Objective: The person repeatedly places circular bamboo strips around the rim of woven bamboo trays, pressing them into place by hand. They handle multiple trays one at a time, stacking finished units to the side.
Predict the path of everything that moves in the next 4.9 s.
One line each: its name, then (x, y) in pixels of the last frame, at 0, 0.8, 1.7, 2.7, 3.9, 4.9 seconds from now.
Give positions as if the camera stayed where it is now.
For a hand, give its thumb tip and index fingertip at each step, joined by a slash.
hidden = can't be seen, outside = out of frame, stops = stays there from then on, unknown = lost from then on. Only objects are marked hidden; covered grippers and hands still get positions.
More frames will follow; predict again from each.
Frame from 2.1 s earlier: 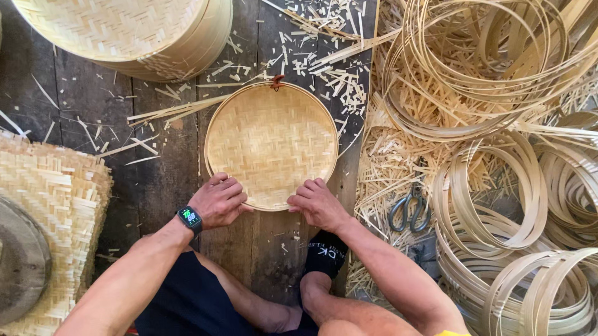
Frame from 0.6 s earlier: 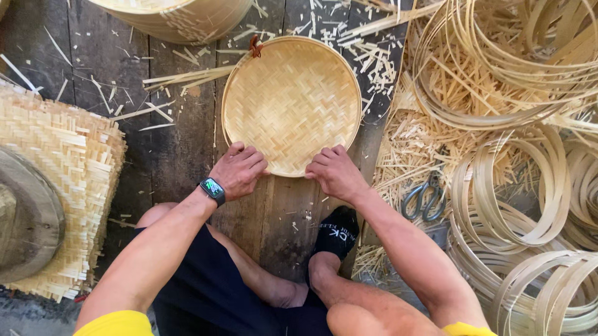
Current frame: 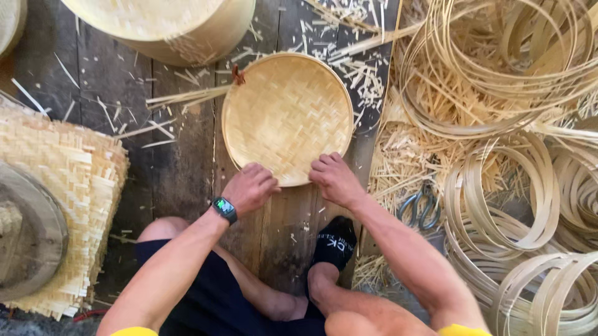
round woven bamboo tray: (288, 119) (299, 132) (299, 132) (306, 130) (301, 123) (307, 119)
thin bamboo rim hoop: (288, 119) (299, 132) (299, 132) (306, 130) (301, 124) (307, 120)
left hand: (276, 186)/(273, 177) (295, 201)/(279, 190) (294, 198)/(279, 187) (306, 193)/(291, 186) (288, 184)/(281, 181) (261, 149)/(255, 154)
right hand: (315, 178)/(314, 179) (278, 74)/(296, 54) (317, 68)/(338, 74) (263, 104)/(259, 58) (312, 187)/(307, 183) (293, 185)/(309, 179)

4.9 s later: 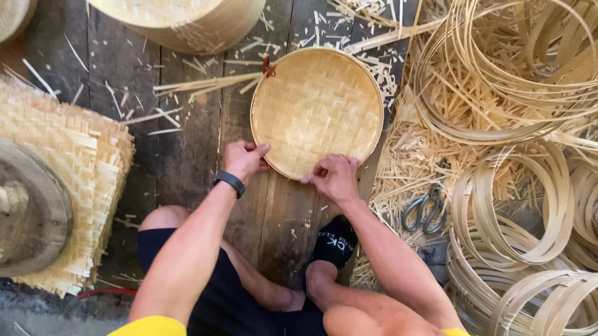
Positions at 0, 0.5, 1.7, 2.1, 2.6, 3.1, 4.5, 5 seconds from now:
round woven bamboo tray: (317, 114) (315, 114) (310, 126) (302, 134) (303, 141) (309, 145) outside outside
thin bamboo rim hoop: (317, 115) (315, 114) (310, 126) (302, 134) (303, 141) (309, 145) outside outside
small red clamp: (268, 67) (268, 67) (268, 67) (268, 67) (268, 67) (268, 67) (362, 121) hidden
round woven bamboo tray: (159, 7) (159, 7) (159, 7) (159, 7) (159, 7) (159, 7) (159, 7) outside
left hand: (269, 142)/(263, 146) (292, 184)/(295, 172) (256, 129)/(252, 131) (259, 154)/(241, 145) (261, 157)/(250, 169) (260, 111)/(253, 104) outside outside
right hand: (299, 180)/(315, 175) (326, 183)/(328, 177) (364, 140)/(370, 141) (348, 176)/(358, 178) (359, 141)/(369, 151) (362, 171)/(364, 169) (367, 121)/(366, 117) (365, 163)/(370, 170)

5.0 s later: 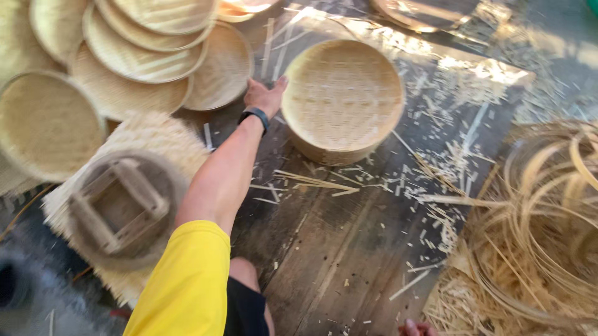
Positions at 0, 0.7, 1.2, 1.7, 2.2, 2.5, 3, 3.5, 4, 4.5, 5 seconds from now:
round woven bamboo tray: (342, 95) (362, 144) (347, 279) (367, 287) (367, 287) (367, 287) (367, 287) (367, 287) (362, 286) (361, 285) (371, 289)
thin bamboo rim hoop: hidden hidden outside (461, 251) outside outside outside (374, 306) (359, 287) (359, 286) (368, 290)
left hand: (290, 74)/(247, 75) (273, 116)/(276, 111) (299, 260)/(297, 249) (367, 215)/(377, 204) (375, 275)/(373, 291) (415, 257)/(398, 298) (399, 267)/(383, 285) (383, 229)/(366, 240) (369, 233)/(371, 224) (364, 229)/(368, 224) (381, 234)/(389, 232)
right hand: (409, 302)/(411, 311) outside outside outside (441, 315)/(458, 297) (408, 296)/(419, 297) (416, 281)/(424, 287) (427, 274)/(431, 288) (405, 263)/(412, 273) (402, 259)/(413, 265) (404, 246)/(410, 235)

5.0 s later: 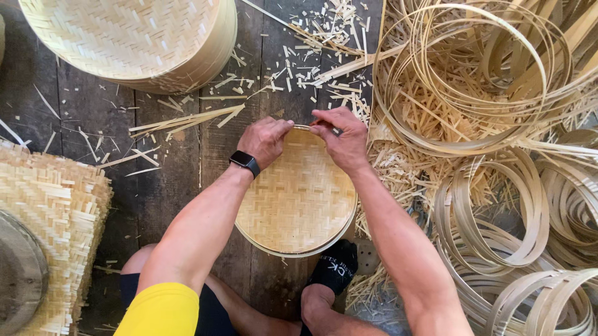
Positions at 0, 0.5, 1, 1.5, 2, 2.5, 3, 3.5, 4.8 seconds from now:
small red clamp: (322, 125) (228, 129) stops
round woven bamboo tray: (294, 190) (289, 174) (281, 171) (281, 166) (282, 164) (280, 158) (281, 153) (283, 156) (290, 164)
thin bamboo rim hoop: (294, 191) (289, 175) (282, 172) (278, 167) (279, 166) (280, 158) (281, 153) (283, 156) (290, 163)
left hand: (287, 128)/(294, 122) (283, 115)/(285, 100) (251, 235)/(248, 220) (249, 223)/(245, 221) (253, 233)/(245, 220) (253, 223)/(245, 215) (262, 219)/(253, 216) (264, 225)/(255, 214) (277, 230)/(262, 218)
right hand: (314, 129)/(315, 114) (306, 204)/(312, 187) (295, 238)/(303, 232) (302, 231)/(300, 229) (294, 241)/(293, 219) (311, 222)/(308, 209) (296, 219)/(302, 212) (309, 219)/(309, 217) (235, 119)/(256, 99)

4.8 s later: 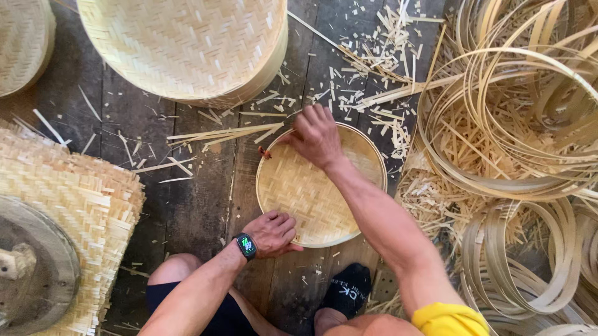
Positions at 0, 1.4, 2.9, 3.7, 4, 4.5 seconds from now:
round woven bamboo tray: (321, 185) (315, 177) (317, 166) (321, 172) (320, 169) (316, 181)
thin bamboo rim hoop: (321, 185) (315, 177) (317, 166) (321, 172) (320, 169) (316, 181)
left hand: (301, 248)/(286, 234) (299, 246)/(288, 234) (296, 229)/(292, 222) (269, 197)/(256, 190) (270, 190)/(264, 189) (263, 195)/(249, 174)
right hand: (273, 138)/(297, 120) (325, 244)/(329, 233) (322, 242)/(332, 230) (379, 203)/(387, 200) (371, 193)/(372, 199) (373, 201)/(378, 195)

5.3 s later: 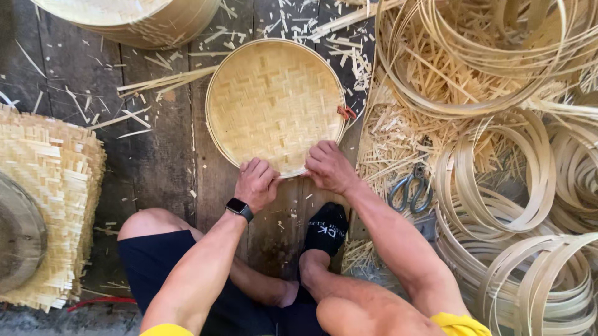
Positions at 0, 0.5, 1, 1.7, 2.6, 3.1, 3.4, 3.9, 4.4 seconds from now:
round woven bamboo tray: (276, 108) (277, 113) (182, 100) outside hidden hidden hidden hidden hidden
thin bamboo rim hoop: (276, 108) (277, 113) (182, 100) outside hidden hidden hidden hidden hidden
round woven bamboo tray: (103, 7) (103, 7) (103, 7) (103, 7) outside outside (272, 142) (280, 162) (280, 162)
thin bamboo rim hoop: hidden hidden hidden hidden (485, 10) (561, 129) (429, 247) (290, 229) (325, 227)
left hand: (279, 179)/(276, 177) (231, 139)/(194, 128) (58, 75)/(41, 55) (5, 227)/(6, 210) outside outside (211, 144)/(207, 124) (253, 109)/(278, 142) (286, 117)/(288, 158)
right hand: (304, 171)/(307, 163) (333, 113)/(355, 104) (379, 118)/(375, 119) (389, 155)/(383, 159) outside outside (560, 203)/(541, 210) (285, 167)/(288, 160) (291, 152)/(290, 147)

